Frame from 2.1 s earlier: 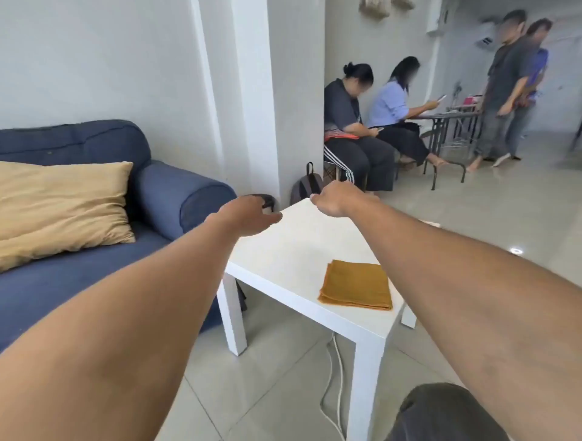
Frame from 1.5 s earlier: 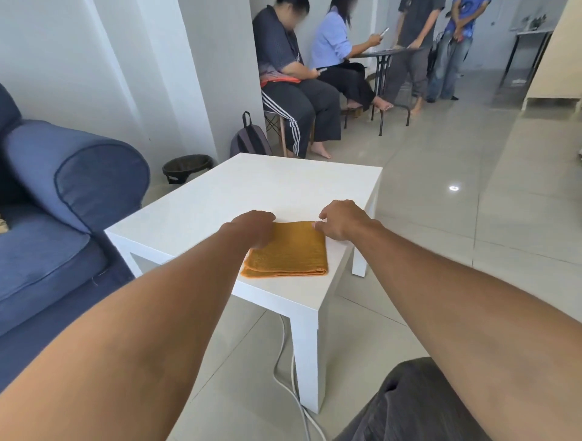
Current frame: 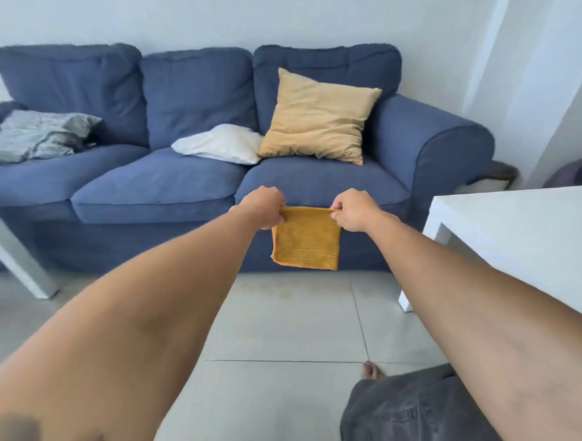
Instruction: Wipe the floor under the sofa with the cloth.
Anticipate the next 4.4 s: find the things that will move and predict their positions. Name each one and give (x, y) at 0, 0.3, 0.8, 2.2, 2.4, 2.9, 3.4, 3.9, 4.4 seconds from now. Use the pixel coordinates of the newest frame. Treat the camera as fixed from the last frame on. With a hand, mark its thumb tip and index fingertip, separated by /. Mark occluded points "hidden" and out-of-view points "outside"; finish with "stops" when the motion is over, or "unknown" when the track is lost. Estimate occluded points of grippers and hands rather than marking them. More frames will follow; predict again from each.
folded mustard-yellow cloth: (306, 238) (247, 295) (231, 268) (230, 305) (220, 295) (253, 300) (221, 295) (273, 304) (218, 299)
left hand: (275, 224)/(273, 218) (223, 283)/(222, 281) (211, 264)/(213, 260) (244, 305)/(240, 291) (238, 294)/(233, 282) (268, 304)/(265, 290) (242, 293)/(236, 282) (287, 309)/(284, 294) (240, 298)/(232, 286)
right hand: (328, 220)/(324, 224) (266, 276)/(263, 280) (245, 257)/(242, 258) (269, 320)/(271, 309) (280, 322)/(283, 310) (282, 322)/(284, 309) (298, 319)/(303, 307) (309, 318)/(313, 308) (315, 321)/(320, 309)

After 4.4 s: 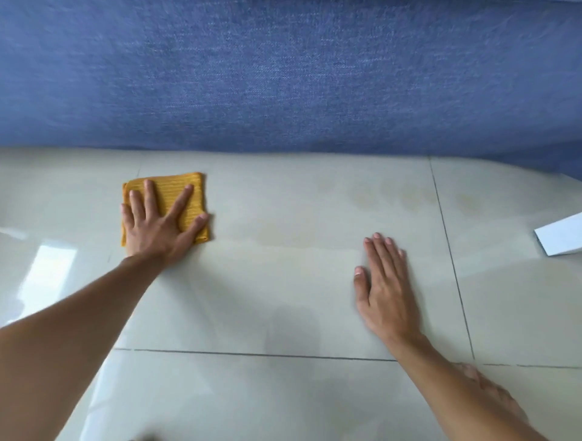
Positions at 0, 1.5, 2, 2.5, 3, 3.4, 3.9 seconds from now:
folded mustard-yellow cloth: (165, 209) (268, 184) (392, 216) (245, 213) (346, 175) (454, 203) (377, 227)
left hand: (205, 213)/(188, 184) (306, 190)/(284, 163) (425, 245)/(413, 208) (283, 223)/(261, 191) (390, 181)/(366, 153) (499, 229)/(481, 194) (410, 251)/(401, 212)
right hand: (364, 269)/(372, 241) (417, 284)/(431, 253) (447, 278)/(460, 258) (448, 293)/(449, 263) (452, 296)/(458, 264) (502, 296)/(500, 270) (541, 312)/(544, 292)

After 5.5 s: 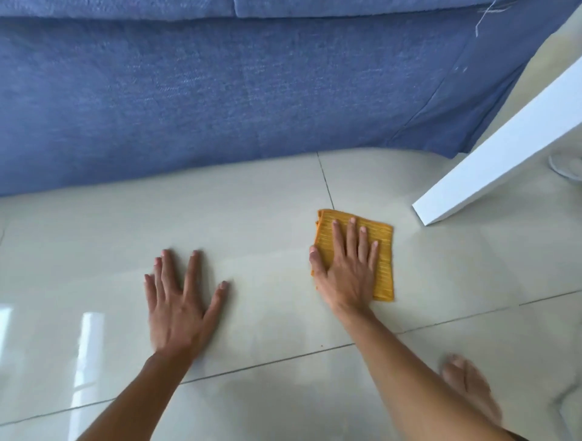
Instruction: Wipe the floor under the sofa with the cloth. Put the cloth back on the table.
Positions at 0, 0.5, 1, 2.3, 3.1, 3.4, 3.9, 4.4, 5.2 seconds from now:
folded mustard-yellow cloth: (354, 256) (267, 250) (243, 231) (130, 214) (266, 289) (373, 277) (373, 281) (375, 283) outside
left hand: (219, 283)/(190, 253) (201, 282)/(179, 254) (122, 285)/(109, 259) outside (169, 263)/(162, 236) (284, 251)/(271, 220) (349, 250)/(346, 221) (342, 248)/(344, 238) (559, 168)/(557, 167)
right hand: (317, 250)/(338, 225) (239, 267)/(250, 232) (207, 237)/(225, 207) (81, 236)/(94, 201) (235, 306)/(244, 268) (333, 278)/(346, 245) (395, 247)/(393, 232) (414, 246)/(406, 237) outside

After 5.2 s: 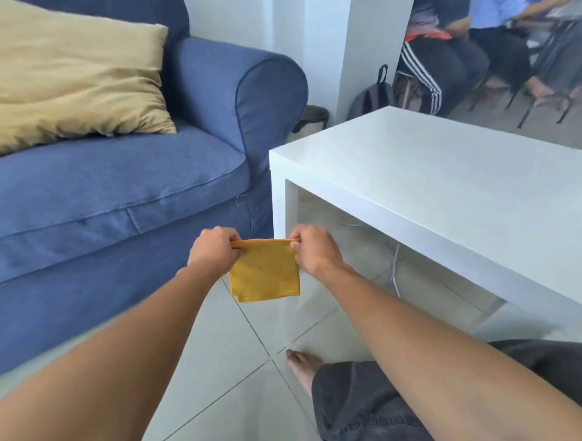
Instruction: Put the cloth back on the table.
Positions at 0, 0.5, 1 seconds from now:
folded mustard-yellow cloth: (265, 269) (375, 199) (527, 217)
left hand: (237, 248)/(240, 248) (346, 168)/(340, 160) (506, 174)/(489, 163)
right hand: (298, 241)/(293, 244) (442, 153)/(430, 151) outside

